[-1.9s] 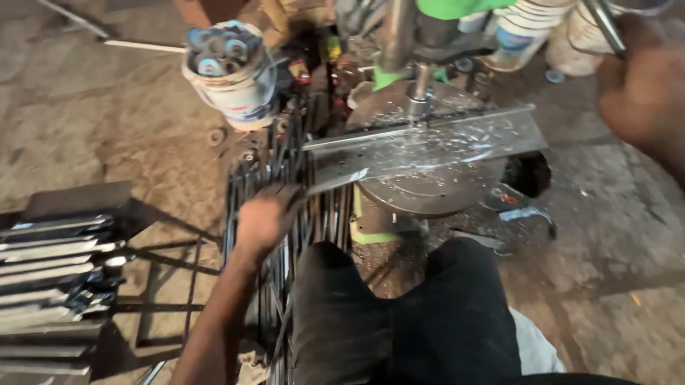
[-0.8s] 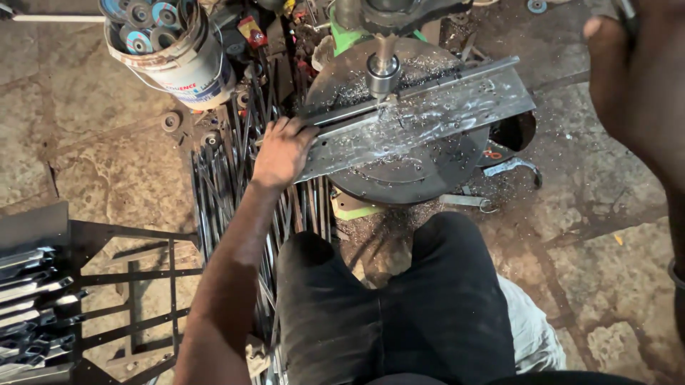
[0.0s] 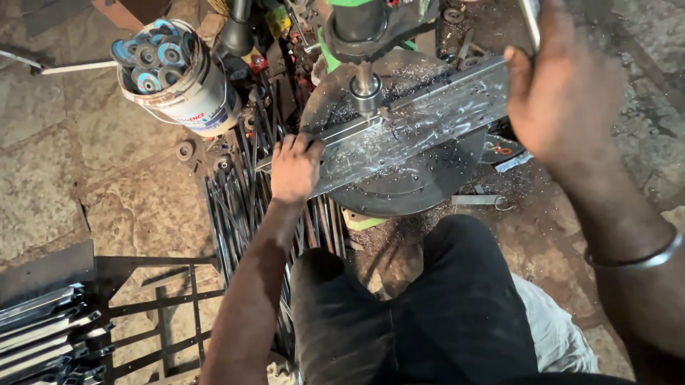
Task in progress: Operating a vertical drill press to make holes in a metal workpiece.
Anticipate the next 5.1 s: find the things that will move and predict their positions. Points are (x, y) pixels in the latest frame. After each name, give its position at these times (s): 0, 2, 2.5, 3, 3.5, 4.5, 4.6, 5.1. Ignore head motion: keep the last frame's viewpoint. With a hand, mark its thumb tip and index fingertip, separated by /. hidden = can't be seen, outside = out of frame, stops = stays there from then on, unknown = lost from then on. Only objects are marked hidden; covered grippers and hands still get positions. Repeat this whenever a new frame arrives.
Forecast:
steel jig plate with raised fence: (398, 128) (364, 135) (365, 137) (370, 137) (374, 138) (390, 122) (393, 123) (394, 128)
drill press feed handle with black grips: (532, 27) hidden (549, 23) (542, 33) (506, 19) (471, 17) (489, 15) (584, 5)
left hand: (315, 155)/(320, 146) (324, 161)/(322, 151) (325, 159)/(320, 151) (330, 148)/(315, 118) (332, 145)/(318, 116) (339, 138)/(325, 112) stops
right hand: (511, 54)/(549, 0) (521, 64)/(531, 84) (516, 64)/(529, 71) (511, 69)/(530, 76) (477, 34)/(496, 13) outside outside outside

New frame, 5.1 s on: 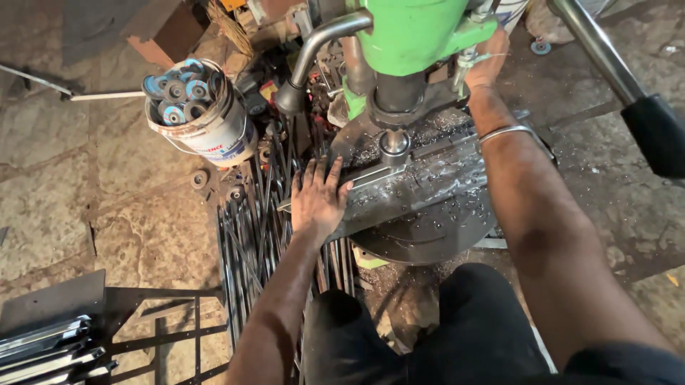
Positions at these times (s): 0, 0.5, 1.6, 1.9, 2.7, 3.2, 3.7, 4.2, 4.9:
short shiny metal bar: (356, 182) (356, 180) (357, 172) (358, 171) (353, 169) stops
steel jig plate with raised fence: (415, 184) (412, 183) (403, 175) (407, 172) (402, 171) (400, 170) stops
drill press feed handle with black grips: (610, 64) (589, 49) (578, 57) (575, 54) (568, 58) (572, 57) (561, 43) (544, 46) (546, 52)
right hand: (470, 25)/(470, 23) (457, 50)/(469, 41) (460, 13)/outside (467, 13)/outside (478, 4)/outside outside outside outside outside

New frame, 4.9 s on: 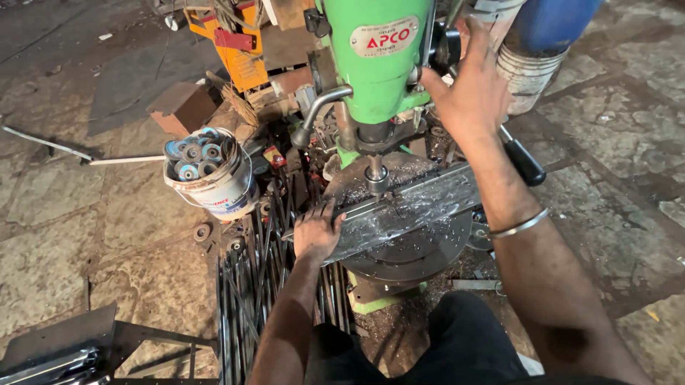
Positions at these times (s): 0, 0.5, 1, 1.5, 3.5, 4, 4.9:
drill press feed handle with black grips: (488, 112) (494, 112) (501, 105) (501, 105) hidden (528, 112) (521, 138)
left hand: (343, 215)/(330, 197) (342, 214)/(329, 197) (345, 213)/(330, 195) (343, 217)/(329, 199) (342, 214)/(328, 194) (348, 217)/(332, 197) (328, 231)/(318, 220)
right hand: (426, 71)/(476, 18) (441, 69)/(460, 33) (413, 139)/(413, 118) (413, 141)/(409, 115) unknown

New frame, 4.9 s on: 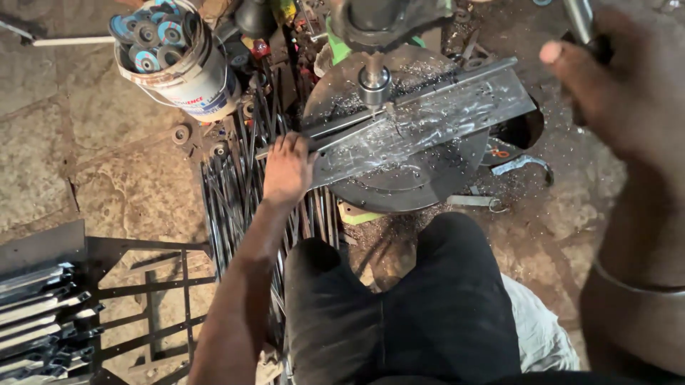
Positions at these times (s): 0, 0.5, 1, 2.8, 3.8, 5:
short shiny metal bar: (332, 140) (366, 135) (364, 135) (344, 135) (348, 134) (352, 135)
drill press feed handle with black grips: (583, 27) (593, 22) (589, 16) (491, 10) (611, 7) (605, 15)
left hand: (316, 154)/(304, 141) (335, 144)/(332, 137) (337, 148)/(334, 138) (319, 157)/(321, 147) (339, 154)/(328, 140) (343, 147)/(329, 135)
right hand: (547, 50)/(568, 63) (570, 25)/(575, 33) (570, 29)/(582, 26) (467, 20)/(472, 15) (608, 35)/(627, 2) (601, 35)/(633, 6)

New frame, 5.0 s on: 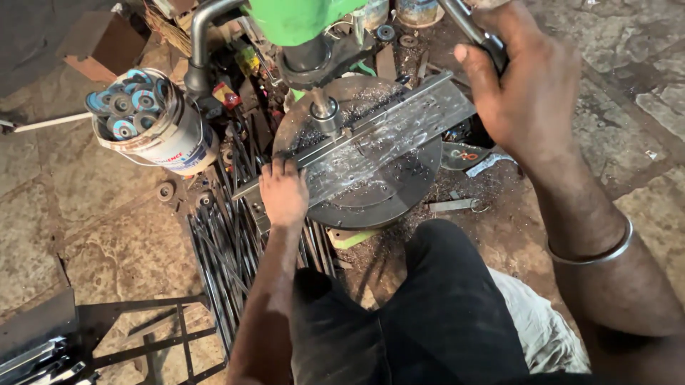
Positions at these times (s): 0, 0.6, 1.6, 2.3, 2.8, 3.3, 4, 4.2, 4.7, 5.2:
drill press feed handle with black grips: (476, 34) (479, 30) (467, 47) (479, 52) (488, 55) (499, 34) (471, 54) (466, 54) (494, 42) (470, 58)
right hand: (467, 52)/(482, 27) (467, 51)/(481, 35) (447, 84)/(469, 81) unknown

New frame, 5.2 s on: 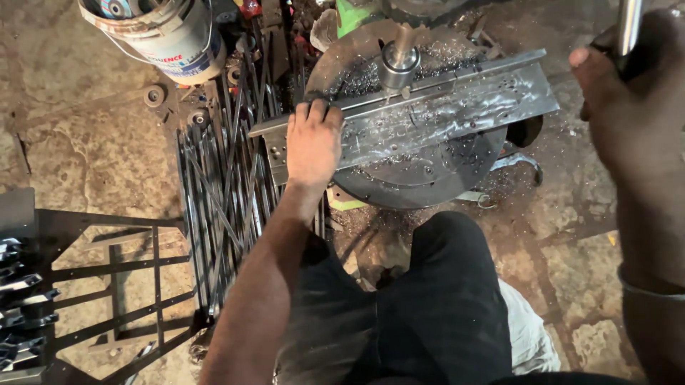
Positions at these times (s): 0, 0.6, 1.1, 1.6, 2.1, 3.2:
drill press feed handle with black grips: (628, 34) (623, 38) (610, 41) outside hidden (583, 12)
left hand: (338, 125)/(335, 118) (337, 130)/(335, 120) (337, 127)/(336, 118) (339, 129)/(339, 118) (346, 121)/(341, 116) (353, 129)/(342, 122)
right hand: (585, 60)/(609, 65) (578, 74)/(601, 67) (568, 59)/(592, 54) outside outside (549, 61)/(578, 54)

